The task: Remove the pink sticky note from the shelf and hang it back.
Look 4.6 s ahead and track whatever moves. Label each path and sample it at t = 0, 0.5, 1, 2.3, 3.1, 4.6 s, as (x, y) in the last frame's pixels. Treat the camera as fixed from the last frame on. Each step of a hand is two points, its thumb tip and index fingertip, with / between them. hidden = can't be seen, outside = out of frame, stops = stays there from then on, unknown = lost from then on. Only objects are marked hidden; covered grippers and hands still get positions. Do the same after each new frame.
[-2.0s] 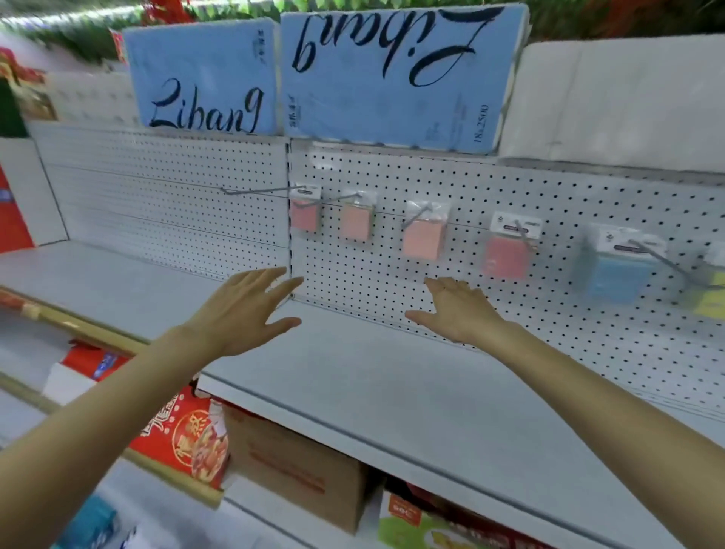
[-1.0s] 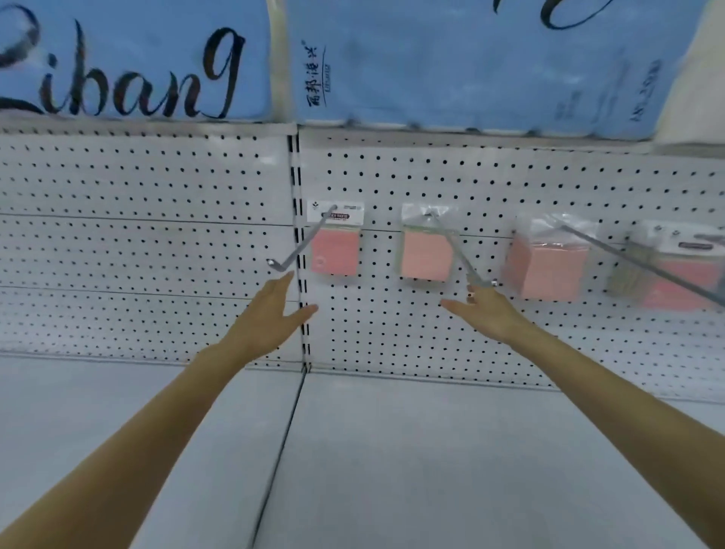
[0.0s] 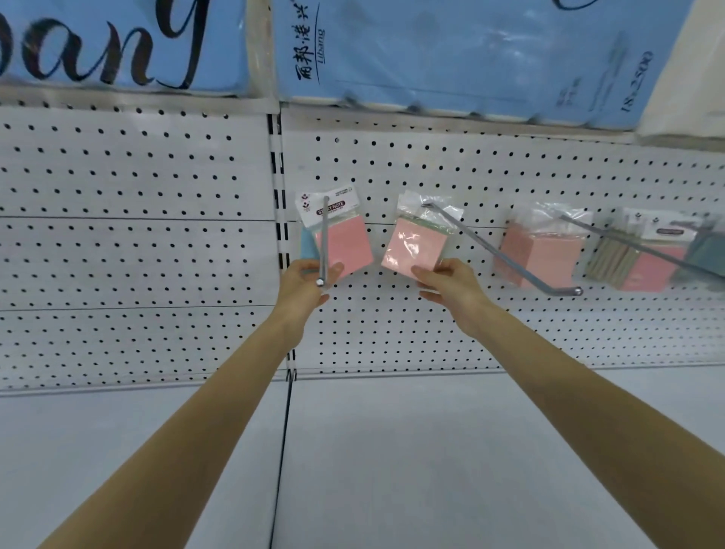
bright pink sticky note pack: (340, 237) (337, 256) (342, 354) outside (589, 325) outside
pale pink sticky note pack: (416, 241) (433, 261) (565, 364) outside (555, 256) (557, 257)
left hand: (341, 262)/(325, 263) (326, 289)/(333, 290) (333, 438)/(344, 427) outside (598, 368)/(593, 367) outside
right hand: (414, 270)/(426, 267) (443, 296)/(438, 285) (595, 430)/(574, 408) outside (570, 288)/(553, 299) outside

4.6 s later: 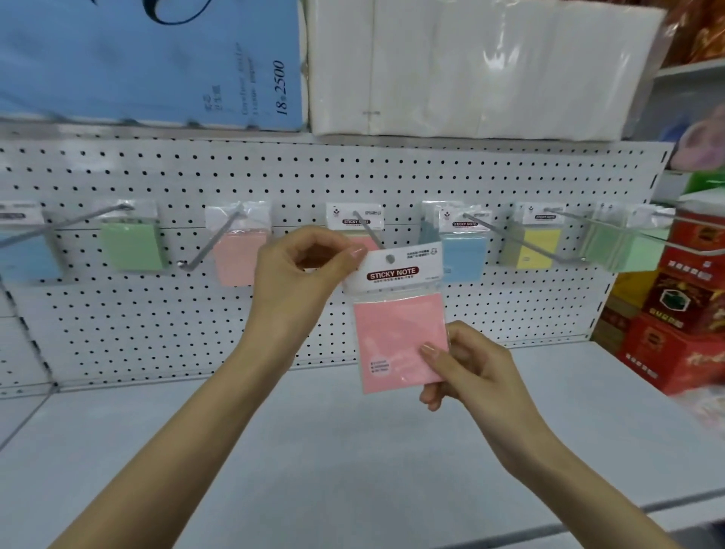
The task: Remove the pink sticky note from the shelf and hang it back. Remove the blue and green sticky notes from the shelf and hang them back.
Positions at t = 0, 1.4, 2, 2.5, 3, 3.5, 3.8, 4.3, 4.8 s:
bright pink sticky note pack: (398, 325) (363, 260) (357, 253) stops
blue sticky note pack: (27, 248) (27, 248) (27, 248) (27, 248) (27, 248) (29, 247) outside outside outside
green sticky note pack: (134, 240) (134, 240) (134, 240) (134, 240) (134, 240) (111, 238) (56, 243) outside outside
left hand: (359, 250)/(358, 251) (344, 252)/(342, 219) (338, 285)/(327, 235) (164, 358)/(167, 312) outside (22, 268)/(29, 262) outside outside outside
right hand: (421, 346)/(422, 358) (377, 271)/(384, 282) (368, 282)/(384, 294) (235, 345)/(253, 308) (135, 275)/(181, 257) (130, 264)/(134, 265) (91, 262)/(87, 264) outside outside

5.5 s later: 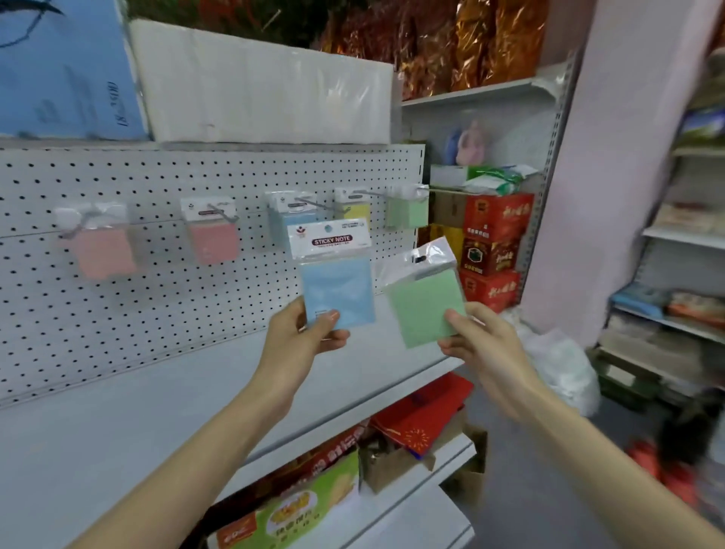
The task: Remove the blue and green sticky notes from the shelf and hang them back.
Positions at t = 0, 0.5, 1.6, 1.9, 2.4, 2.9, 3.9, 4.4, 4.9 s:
blue sticky note pack: (336, 280) (440, 219) (468, 204) (472, 204) (458, 205) (433, 215) (388, 235) (361, 236) (360, 238)
green sticky note pack: (425, 297) (508, 221) (501, 210) (496, 211) (463, 213) (423, 208) stops
left hand: (337, 306)/(341, 292) (436, 238)/(437, 233) (468, 222)/(466, 216) (472, 221)/(471, 215) (456, 223)/(457, 216) (439, 231)/(431, 227) (367, 213)/(368, 215) (329, 207)/(331, 211) (330, 209)/(332, 212)
right hand: (451, 307)/(443, 305) (523, 230)/(517, 233) (509, 216)/(503, 220) (505, 215)/(499, 219) (471, 216)/(463, 221) (430, 214)/(427, 220) (392, 249)/(394, 256) (368, 246)/(376, 256) (367, 247)/(372, 257)

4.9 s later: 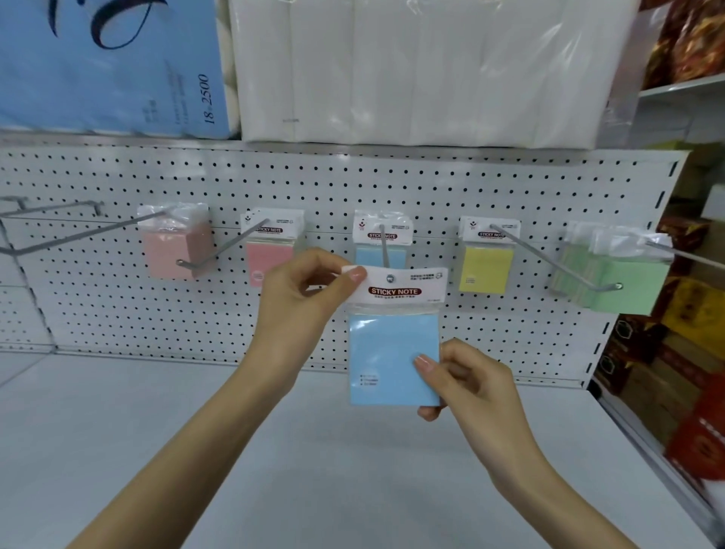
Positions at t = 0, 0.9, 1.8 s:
blue sticky note pack: (394, 342) (382, 276) (380, 263)
left hand: (359, 271)/(355, 279) (358, 247)/(354, 217) (361, 267)/(363, 224)
right hand: (418, 358)/(422, 381) (396, 284)/(399, 301) (388, 271)/(404, 302)

